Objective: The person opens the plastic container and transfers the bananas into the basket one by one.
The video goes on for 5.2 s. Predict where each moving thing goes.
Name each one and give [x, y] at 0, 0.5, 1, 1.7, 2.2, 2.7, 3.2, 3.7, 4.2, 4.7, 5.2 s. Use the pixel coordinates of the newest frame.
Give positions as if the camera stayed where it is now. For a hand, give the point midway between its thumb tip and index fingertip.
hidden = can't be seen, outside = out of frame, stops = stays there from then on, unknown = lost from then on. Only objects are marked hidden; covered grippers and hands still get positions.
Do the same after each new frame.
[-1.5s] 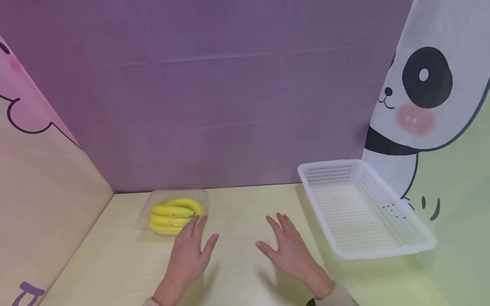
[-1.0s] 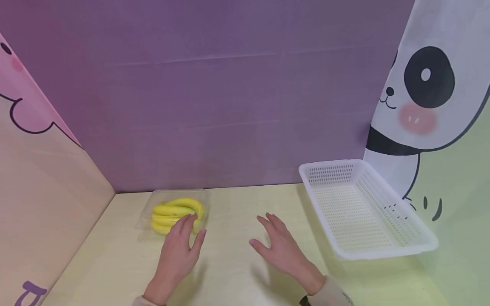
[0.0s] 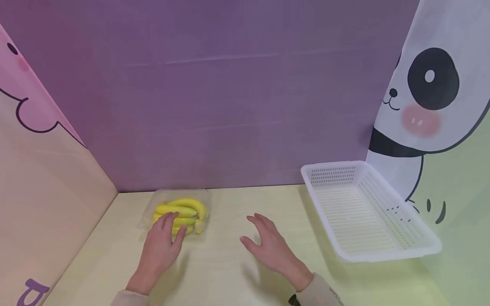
clear plastic clamshell container: [178, 212] [178, 212] [178, 212] [178, 212] [178, 212] [179, 213] [182, 212] [185, 213] [190, 214] [194, 215] [199, 216]
left hand: [178, 218] [167, 215] [158, 213] [144, 212] [146, 214] [148, 211] [152, 215] [156, 217] [160, 218] [165, 220] [170, 221]
right hand: [239, 225] [233, 225] [229, 224] [225, 223] [224, 223] unknown

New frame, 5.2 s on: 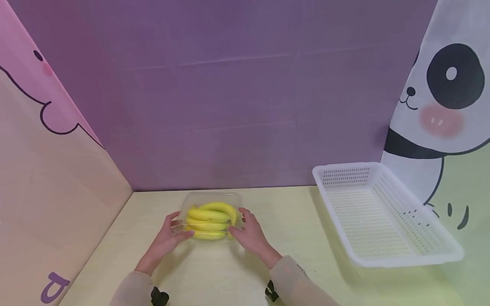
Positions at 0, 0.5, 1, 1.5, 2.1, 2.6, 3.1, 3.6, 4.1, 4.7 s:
clear plastic clamshell container: [210, 216] [212, 216] [216, 216] [222, 215] [230, 216] [234, 215] [241, 216] [247, 217] [253, 216] [259, 217]
left hand: [182, 220] [185, 220] [188, 220] [195, 219] [202, 218] [208, 218] [215, 218] [220, 218] [225, 218] [232, 219]
right hand: [228, 215] [229, 216] [233, 216] [239, 216] [246, 216] [252, 216] [259, 216] [265, 216] [270, 216] [277, 217]

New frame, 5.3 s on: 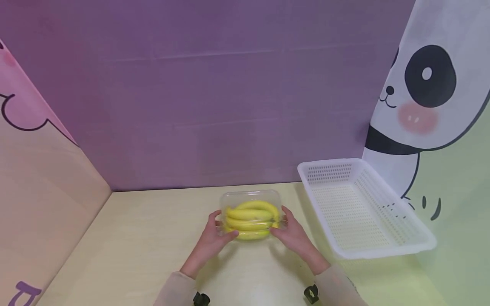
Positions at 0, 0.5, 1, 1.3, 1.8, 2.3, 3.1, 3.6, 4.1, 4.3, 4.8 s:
clear plastic clamshell container: [251, 216] [253, 218] [255, 221] [255, 222] [256, 223] [257, 225] [258, 228] [258, 230] [259, 232] [259, 233] [258, 236]
left hand: [223, 219] [225, 223] [226, 226] [227, 227] [227, 228] [227, 230] [228, 232] [229, 235] [228, 237] [228, 238] [227, 241]
right hand: [269, 215] [270, 217] [272, 221] [273, 223] [275, 224] [275, 225] [276, 228] [277, 231] [278, 233] stops

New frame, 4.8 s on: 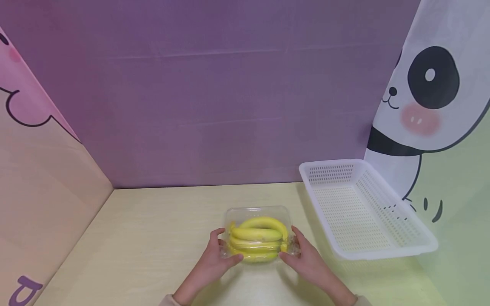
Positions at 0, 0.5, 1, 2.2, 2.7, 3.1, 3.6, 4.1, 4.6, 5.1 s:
right hand: [278, 236] [277, 237] [273, 239] [272, 240] [272, 240] [272, 239] [271, 237] [272, 235] [272, 230] [274, 224]

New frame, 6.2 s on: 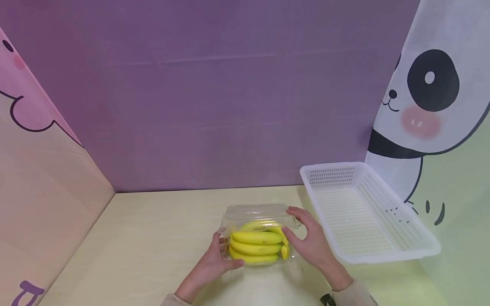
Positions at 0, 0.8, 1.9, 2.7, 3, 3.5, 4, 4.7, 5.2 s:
right hand: [277, 219] [279, 210] [282, 198] [282, 197] [280, 198] [278, 198] [278, 203] [278, 208] [278, 209]

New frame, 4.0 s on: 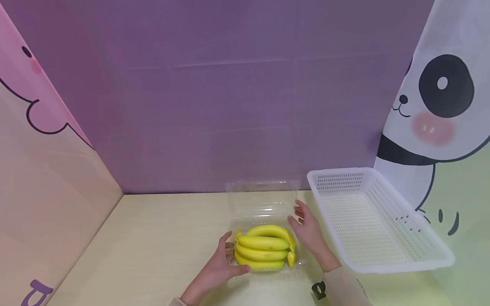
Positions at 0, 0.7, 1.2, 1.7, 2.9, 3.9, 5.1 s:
right hand: [284, 207] [285, 213] [284, 214] [284, 216] [280, 221] [264, 240] [253, 250]

